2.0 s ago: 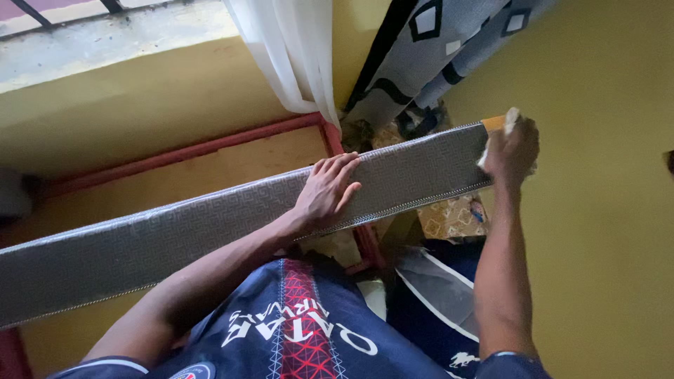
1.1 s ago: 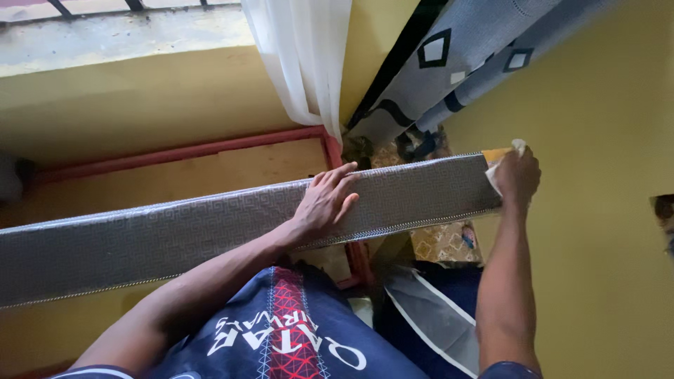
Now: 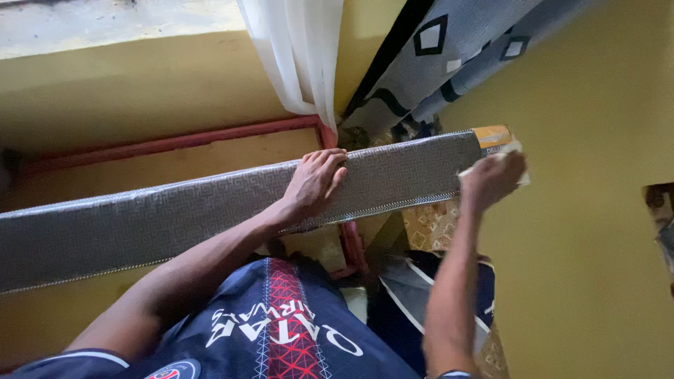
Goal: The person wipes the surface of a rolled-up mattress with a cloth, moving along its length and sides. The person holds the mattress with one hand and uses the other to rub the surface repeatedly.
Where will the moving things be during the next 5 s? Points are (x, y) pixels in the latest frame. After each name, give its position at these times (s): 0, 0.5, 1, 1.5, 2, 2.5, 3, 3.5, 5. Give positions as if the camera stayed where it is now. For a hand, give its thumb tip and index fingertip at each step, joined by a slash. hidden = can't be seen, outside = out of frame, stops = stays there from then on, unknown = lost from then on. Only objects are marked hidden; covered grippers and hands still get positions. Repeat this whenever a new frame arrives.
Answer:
white wiping cloth: (503, 164) (370, 177) (497, 176) (419, 166) (421, 153) (496, 153) (387, 156) (484, 162) (213, 192)
grey plastic-wrapped mattress: (253, 204) (251, 201) (256, 204) (262, 199) (261, 203) (262, 202) (264, 194) (237, 213) (155, 228)
left hand: (343, 170)/(344, 155) (342, 170)/(345, 157) (344, 171)/(346, 154) (348, 171)/(353, 156) (349, 172)/(351, 152) (349, 169)/(352, 147) (347, 161)/(348, 141) (296, 196)/(286, 163) (166, 175)/(184, 188)
right hand: (502, 157)/(521, 147) (355, 192)/(367, 167) (486, 176)/(506, 167) (426, 166)/(434, 147) (418, 151)/(441, 134) (486, 137)/(491, 127) (372, 159)/(376, 152) (476, 158)/(493, 141) (202, 207)/(201, 181)

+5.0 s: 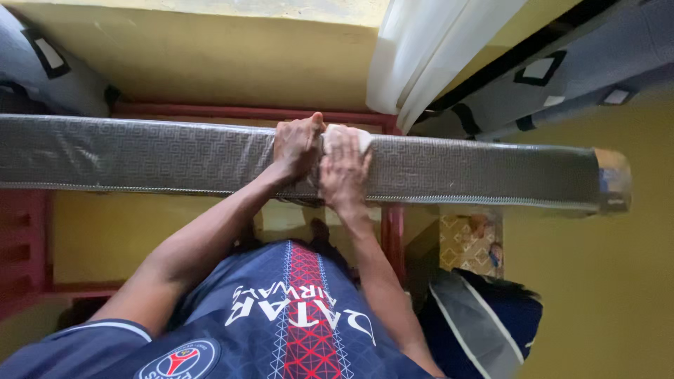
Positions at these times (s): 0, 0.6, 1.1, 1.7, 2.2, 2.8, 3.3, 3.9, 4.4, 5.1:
white wiping cloth: (347, 143) (485, 169) (247, 156) (403, 174) (290, 165) (356, 166) (270, 158) (266, 144) (414, 156) (266, 164)
grey plastic-wrapped mattress: (290, 164) (259, 175) (237, 173) (232, 172) (236, 169) (223, 179) (222, 176) (229, 169) (236, 172) (238, 164)
left hand: (319, 115)/(319, 134) (232, 141)/(226, 140) (224, 137)/(224, 142) (225, 136)/(227, 141) (223, 133)/(225, 135) (147, 140)/(144, 141) (147, 134)/(145, 135) (155, 131)/(154, 125) (192, 140)/(197, 135) (197, 131)/(201, 127)
right hand: (332, 155)/(340, 129) (476, 164)/(503, 147) (231, 176)/(235, 141) (392, 175)/(413, 160) (277, 177)/(290, 151) (337, 162)/(353, 146) (256, 171)/(264, 142) (251, 152)/(265, 125) (396, 162)/(412, 153) (253, 179)/(261, 160)

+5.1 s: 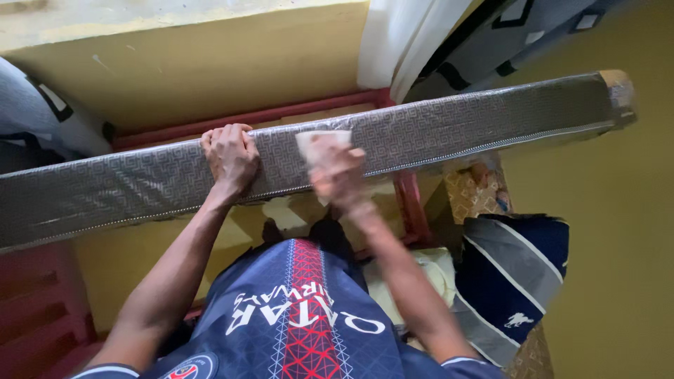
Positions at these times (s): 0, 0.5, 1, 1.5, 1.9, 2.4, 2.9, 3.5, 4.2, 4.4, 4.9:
white wiping cloth: (323, 151) (430, 117) (370, 131) (414, 135) (389, 135) (429, 130) (435, 130) (364, 149) (499, 119) (391, 131) (528, 99)
grey plastic-wrapped mattress: (290, 160) (287, 166) (285, 167) (284, 171) (282, 175) (283, 174) (297, 168) (332, 155) (362, 143) (372, 142) (379, 141)
left hand: (246, 135)/(247, 131) (246, 141)/(246, 138) (249, 142)/(248, 138) (272, 157)/(272, 140) (286, 165)/(282, 141) (286, 164)/(281, 140) (288, 160)/(284, 138) (290, 147)/(284, 123) (361, 118)/(349, 113) (364, 111)/(356, 107) (397, 121)/(381, 100)
right hand: (313, 169)/(318, 148) (432, 116)/(443, 98) (359, 122)/(365, 111) (405, 122)/(405, 118) (362, 133)/(372, 115) (400, 120)/(411, 108) (409, 121)/(406, 120) (350, 152)/(347, 139) (482, 120)/(491, 103) (384, 142)/(385, 120) (512, 88)/(512, 90)

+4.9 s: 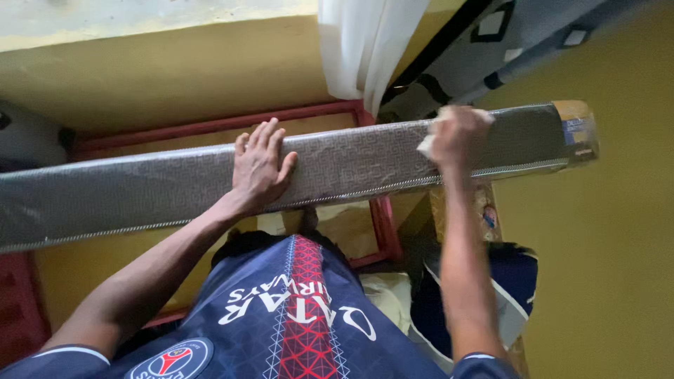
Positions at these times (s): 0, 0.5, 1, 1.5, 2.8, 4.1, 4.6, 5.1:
white wiping cloth: (457, 130) (386, 164) (537, 154) (437, 167) (576, 148) (404, 144) (561, 149) (502, 178)
grey plastic-wrapped mattress: (274, 175) (286, 198) (296, 183) (325, 173) (337, 170) (355, 169) (345, 173) (346, 169)
left hand: (292, 154)/(279, 129) (331, 161)/(323, 148) (366, 161)/(362, 133) (389, 154)/(389, 129) (391, 158)/(392, 130) (395, 138)/(402, 108) (400, 150)/(403, 132) (401, 150)/(398, 134)
right hand: (440, 116)/(441, 118) (365, 182)/(369, 156) (536, 157)/(554, 136) (411, 185)/(423, 155) (564, 136)/(577, 119) (376, 149)/(381, 142) (581, 134)/(581, 135) (480, 182)/(509, 171)

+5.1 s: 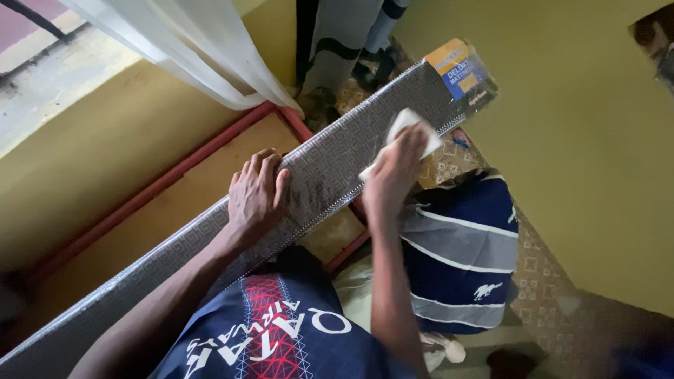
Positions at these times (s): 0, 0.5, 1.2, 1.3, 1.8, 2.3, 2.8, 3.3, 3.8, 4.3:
white wiping cloth: (409, 137) (471, 82) (441, 105) (468, 83) (377, 139) (463, 64) (383, 125) (455, 55) (345, 146) (475, 75)
right hand: (391, 151)/(412, 127) (487, 64)/(491, 70) (432, 111)/(455, 86) (465, 76)/(489, 52) (357, 149)/(379, 124) (471, 45)/(482, 44) (359, 141)/(370, 113) (455, 27)/(469, 38) (321, 165)/(340, 132) (484, 71)/(497, 59)

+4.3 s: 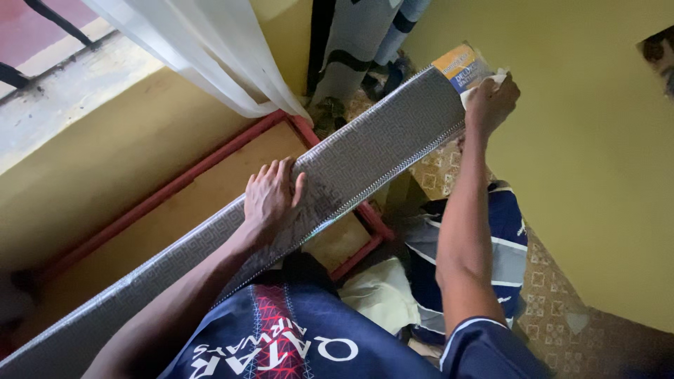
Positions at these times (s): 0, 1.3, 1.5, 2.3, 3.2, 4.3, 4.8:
white wiping cloth: (483, 89) (333, 199) (287, 228) (271, 211) (295, 192) (276, 169) (312, 146)
grey plastic-wrapped mattress: (247, 234) (223, 247) (219, 245) (175, 263) (167, 274) (173, 269) (170, 276)
left hand: (303, 176)/(291, 161) (301, 178)/(290, 152) (279, 175)/(273, 155) (206, 208)/(203, 200) (154, 253)/(151, 241) (157, 248)/(156, 237) (154, 250)/(158, 240)
right hand: (493, 85)/(506, 74) (315, 227)/(335, 188) (262, 254)/(276, 219) (256, 241)/(272, 205) (285, 201)/(288, 171) (256, 180)/(259, 149) (290, 151)/(289, 139)

